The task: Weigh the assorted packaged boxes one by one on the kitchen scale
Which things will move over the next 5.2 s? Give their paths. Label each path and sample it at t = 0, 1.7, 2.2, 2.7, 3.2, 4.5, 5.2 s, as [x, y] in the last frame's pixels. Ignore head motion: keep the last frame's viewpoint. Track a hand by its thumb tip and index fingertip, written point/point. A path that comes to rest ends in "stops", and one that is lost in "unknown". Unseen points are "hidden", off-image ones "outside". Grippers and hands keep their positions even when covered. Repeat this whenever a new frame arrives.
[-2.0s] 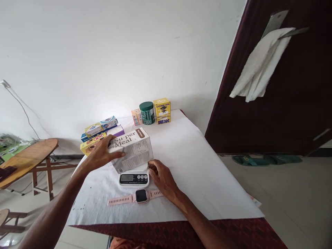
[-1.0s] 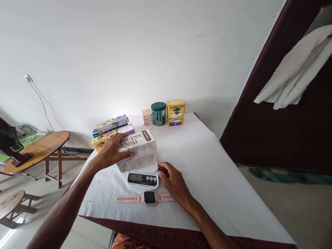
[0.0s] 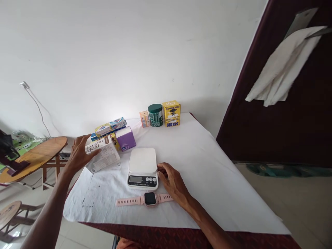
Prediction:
small orange box: [145, 119] [149, 116] [149, 118] [147, 122] [151, 146] [103, 166] [100, 174]
left hand: [101, 148]/[95, 136] [151, 123]/[147, 107] [151, 122]/[145, 113] [149, 124]/[142, 117] [151, 151]/[144, 135] [105, 170]/[101, 150] [105, 165]/[99, 147]
right hand: [159, 171]/[156, 168] [169, 175]/[163, 169] [168, 176]/[163, 168] [169, 174]/[163, 169] [166, 174]/[163, 170] stops

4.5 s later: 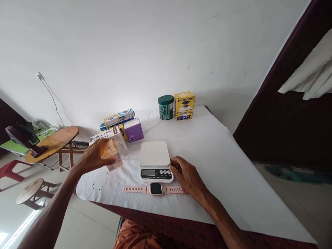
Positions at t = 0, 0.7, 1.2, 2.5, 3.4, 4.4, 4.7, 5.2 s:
small orange box: [111, 154] [108, 162] [112, 158] stops
green lidded jar: [166, 107] [166, 107] [167, 106] [152, 125] [151, 142] [121, 153] [124, 154] [119, 152]
left hand: [113, 159]/[110, 140] [113, 154]/[108, 137] [172, 110]/[165, 98] [161, 121]/[146, 105] [158, 146]/[148, 118] [123, 154]/[118, 134] [134, 149]/[129, 125] [198, 112]/[182, 97]

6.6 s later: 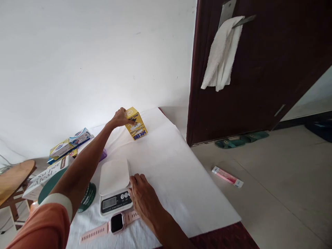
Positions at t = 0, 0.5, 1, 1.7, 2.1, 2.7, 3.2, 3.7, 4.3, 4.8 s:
yellow COME ON box: [135, 123] [113, 130] [102, 173] [106, 171] [104, 172] [78, 158] [86, 163] [86, 166] [87, 165] [85, 157]
left hand: [135, 125]/[127, 114] [107, 136]/[98, 117] [97, 186]/[89, 153] outside/[80, 206] [111, 220]/[100, 185] [120, 219]/[111, 180] [125, 220]/[114, 180] [116, 212]/[105, 180] [85, 173]/[87, 143] [84, 165]/[82, 139]
right hand: [131, 189]/[127, 188] [130, 188]/[127, 185] [130, 187]/[127, 187] [114, 187]/[126, 155] [90, 190]/[103, 162] [66, 173]/[82, 149] [81, 173]/[90, 154] [105, 164]/[115, 147] [145, 167]/[146, 166] [147, 169]/[147, 167]

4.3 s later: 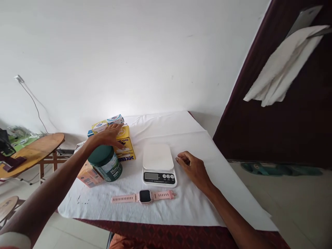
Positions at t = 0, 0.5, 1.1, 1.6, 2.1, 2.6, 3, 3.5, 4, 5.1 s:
green lidded jar: [106, 163] [106, 163] [106, 163] [106, 163] [106, 163] [106, 163] [106, 163] [106, 163] [109, 161] [155, 145]
yellow COME ON box: [123, 143] [128, 134] [156, 144] [153, 145] [158, 134] [176, 106] [174, 108] [171, 110] stops
left hand: [123, 148]/[125, 124] [128, 140]/[127, 119] [159, 152]/[158, 125] [148, 150]/[145, 118] [154, 131]/[151, 115] [176, 106]/[167, 97] [174, 109]/[167, 101] [148, 130]/[149, 120] [106, 169]/[109, 144] [159, 150]/[156, 125]
right hand: [177, 158]/[177, 159] [179, 161]/[179, 159] [178, 165]/[170, 160] [177, 167]/[168, 160] [177, 166]/[171, 163] [176, 169]/[171, 166] [178, 171]/[171, 165] [174, 164]/[170, 164] stops

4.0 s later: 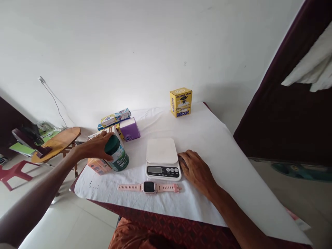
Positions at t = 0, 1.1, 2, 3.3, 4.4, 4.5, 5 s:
small orange box: [99, 165] [99, 165] [99, 165] [99, 165] [97, 161] [97, 166] [145, 149]
green lidded jar: [116, 153] [159, 138] [156, 137] [165, 106] stops
left hand: [112, 159]/[115, 137] [163, 143]/[161, 117] [163, 144]/[150, 126] [171, 111]/[156, 105] [100, 164]/[89, 162] [100, 167]/[89, 165] [147, 155]/[136, 143]

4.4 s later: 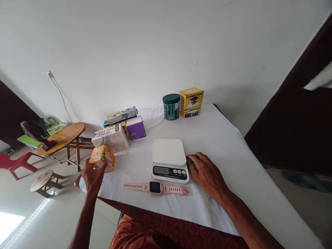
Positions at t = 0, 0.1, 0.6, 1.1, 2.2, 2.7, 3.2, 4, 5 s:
white Super Meal box: [111, 140] [111, 140] [111, 140] [111, 140] [111, 140] [111, 140] [111, 140] [112, 139] [152, 143]
small orange box: [103, 158] [103, 163] [153, 148] [163, 147] [158, 114] stops
left hand: [105, 161]/[94, 158] [105, 164]/[95, 161] [155, 155]/[143, 142] [166, 156]/[153, 138] [161, 117]/[152, 116] [163, 113]/[154, 111] [158, 133]/[150, 120] [109, 141]/[98, 135] [144, 148]/[139, 134]

